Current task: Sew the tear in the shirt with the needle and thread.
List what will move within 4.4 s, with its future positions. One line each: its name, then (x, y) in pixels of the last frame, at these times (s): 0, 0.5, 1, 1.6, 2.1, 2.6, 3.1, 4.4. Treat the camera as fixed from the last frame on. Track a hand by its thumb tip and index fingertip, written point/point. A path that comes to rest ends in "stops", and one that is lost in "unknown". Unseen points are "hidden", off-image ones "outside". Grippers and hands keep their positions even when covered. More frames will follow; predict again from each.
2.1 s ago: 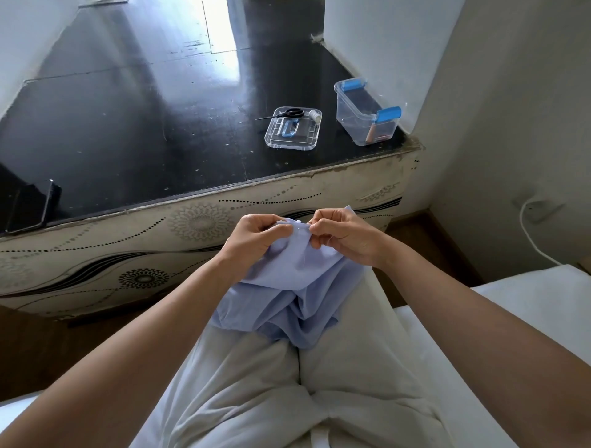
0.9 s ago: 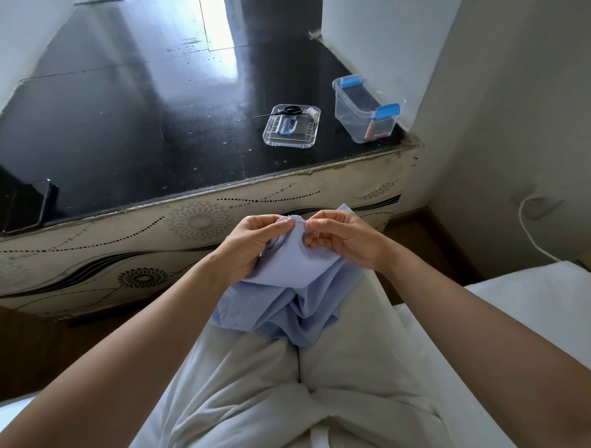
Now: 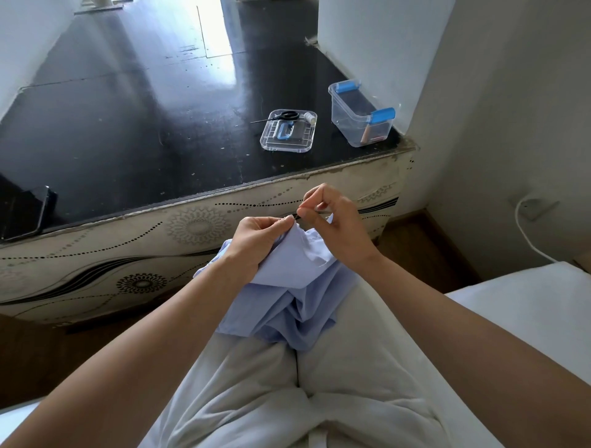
sewing needle with white thread: (297, 213) (313, 206) (312, 229) (290, 215) (301, 224) (303, 224) (304, 222) (297, 217)
left hand: (293, 217)/(296, 233) (287, 212)/(293, 220) (281, 204)/(282, 217) (284, 223)/(288, 226) (281, 231)/(279, 238) (284, 229)/(281, 236) (286, 225)/(287, 239) (298, 226)/(285, 241)
right hand: (301, 208)/(305, 210) (314, 207)/(313, 210) (315, 238)/(311, 243) (295, 216)/(301, 222) (302, 228)/(309, 231) (304, 227)/(309, 232) (306, 226)/(309, 229) (301, 216)/(301, 212)

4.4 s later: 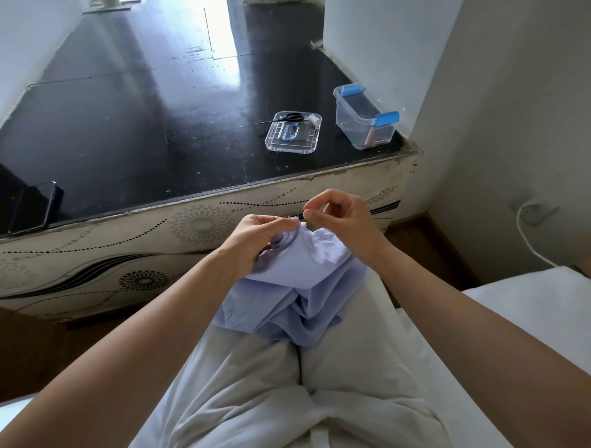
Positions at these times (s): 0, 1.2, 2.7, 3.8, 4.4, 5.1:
sewing needle with white thread: (302, 216) (314, 233) (297, 236) (309, 232) (310, 230) (306, 223)
left hand: (303, 225)/(290, 239) (292, 223)/(282, 234) (285, 240)/(282, 249) (290, 238)/(288, 251) (297, 234)/(291, 249) (300, 225)/(302, 234)
right hand: (306, 215)/(307, 211) (318, 239)/(310, 246) (307, 237)/(307, 238) (312, 236)/(311, 240) (317, 235)/(312, 239) (312, 224)/(306, 228)

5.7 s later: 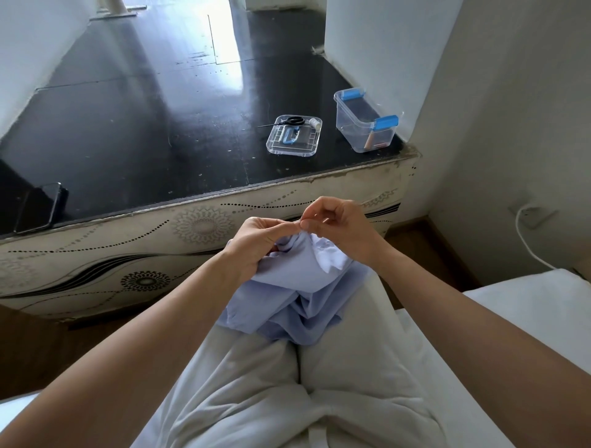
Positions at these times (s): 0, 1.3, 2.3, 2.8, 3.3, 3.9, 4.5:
light blue shirt: (292, 285) (291, 278) (294, 278) (291, 280) (292, 279) (295, 274) (298, 274)
sewing needle with white thread: (300, 222) (328, 235) (342, 201) (303, 219) (315, 217) (337, 207) (362, 204)
left hand: (309, 227)/(296, 238) (285, 208)/(287, 212) (289, 216)/(291, 227) (289, 216)/(291, 227) (290, 217)/(295, 225) (272, 206)/(276, 215) (268, 210)/(270, 217)
right hand: (303, 224)/(303, 219) (325, 244)/(325, 258) (319, 215)/(322, 214) (302, 225)/(304, 227) (318, 219)/(302, 217) (324, 207)/(330, 223) (342, 211)/(346, 221)

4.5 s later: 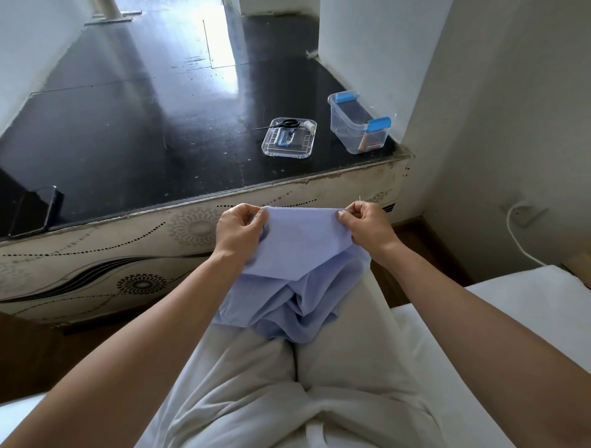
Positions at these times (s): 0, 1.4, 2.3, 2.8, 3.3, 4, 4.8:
sewing needle with white thread: (356, 203) (287, 218) (287, 216) (287, 215) (291, 210) (284, 196) (295, 207)
left hand: (264, 210)/(266, 217) (280, 211)/(284, 212) (282, 212)/(290, 214) (283, 212)/(291, 213) (290, 212)/(296, 219) (280, 207)/(286, 214) (283, 208)/(287, 217)
right hand: (337, 211)/(340, 220) (305, 221)/(293, 214) (305, 219)/(293, 214) (302, 218)/(292, 215) (296, 213)/(299, 216) (300, 219)/(307, 212) (307, 204)/(304, 215)

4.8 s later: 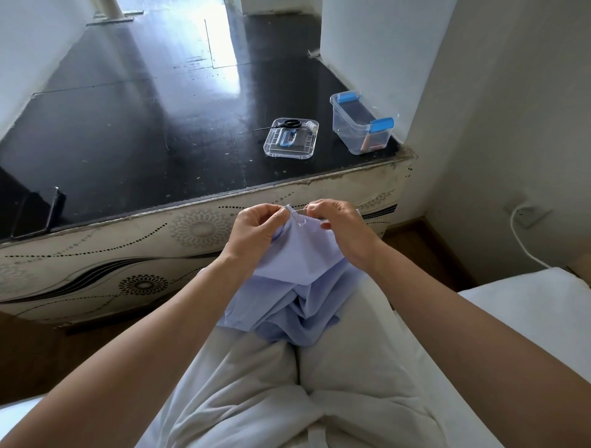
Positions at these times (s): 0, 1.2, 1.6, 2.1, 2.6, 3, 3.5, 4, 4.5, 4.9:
sewing needle with white thread: (297, 210) (300, 220) (295, 213) (288, 215) (293, 212) (279, 204) (283, 204) (289, 210) (293, 207) (310, 203)
left hand: (286, 211)/(289, 219) (294, 224)/(297, 226) (289, 215)/(292, 221) (281, 212)/(287, 219) (288, 218)/(291, 225) (276, 203)/(281, 207) (280, 204)/(284, 206) (289, 208)/(291, 210) (301, 225)/(302, 230) (303, 237)/(303, 241)
right hand: (309, 206)/(306, 218) (315, 200)/(298, 196) (324, 205)/(307, 197) (319, 210)/(302, 209) (313, 204)/(292, 198) (313, 225)/(307, 237) (292, 217)/(293, 224) (292, 213)/(293, 220) (294, 203)/(294, 206) (313, 184)/(314, 187)

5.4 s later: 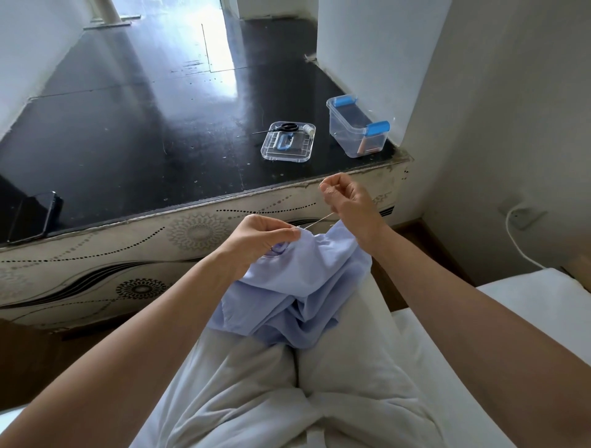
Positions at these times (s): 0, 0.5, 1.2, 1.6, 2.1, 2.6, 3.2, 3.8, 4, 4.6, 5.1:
light blue shirt: (292, 287) (292, 287) (291, 286) (291, 286) (294, 286) (295, 287) (295, 285) (291, 280) (291, 280) (279, 259) (279, 227)
sewing needle with white thread: (323, 189) (309, 214) (318, 204) (324, 203) (322, 202) (320, 203) (323, 200) (328, 189) (325, 181) (325, 174) (308, 154)
left hand: (299, 234)/(302, 235) (296, 233)/(298, 235) (291, 231)/(296, 235) (292, 232)/(297, 233) (293, 233)/(285, 241) (286, 237)/(282, 238) (287, 233)/(276, 240) (284, 216)/(302, 211) (303, 220)/(306, 211) (288, 182)/(289, 184) (278, 161)/(280, 165)
right hand: (322, 188)/(321, 192) (306, 212)/(310, 221) (321, 193)/(325, 203) (328, 191)/(330, 201) (327, 191)/(331, 201) (326, 191)/(329, 201) (328, 189)/(332, 200) (334, 177)/(334, 188) (329, 168)/(329, 180) (336, 170)/(325, 174) (314, 151)/(308, 154)

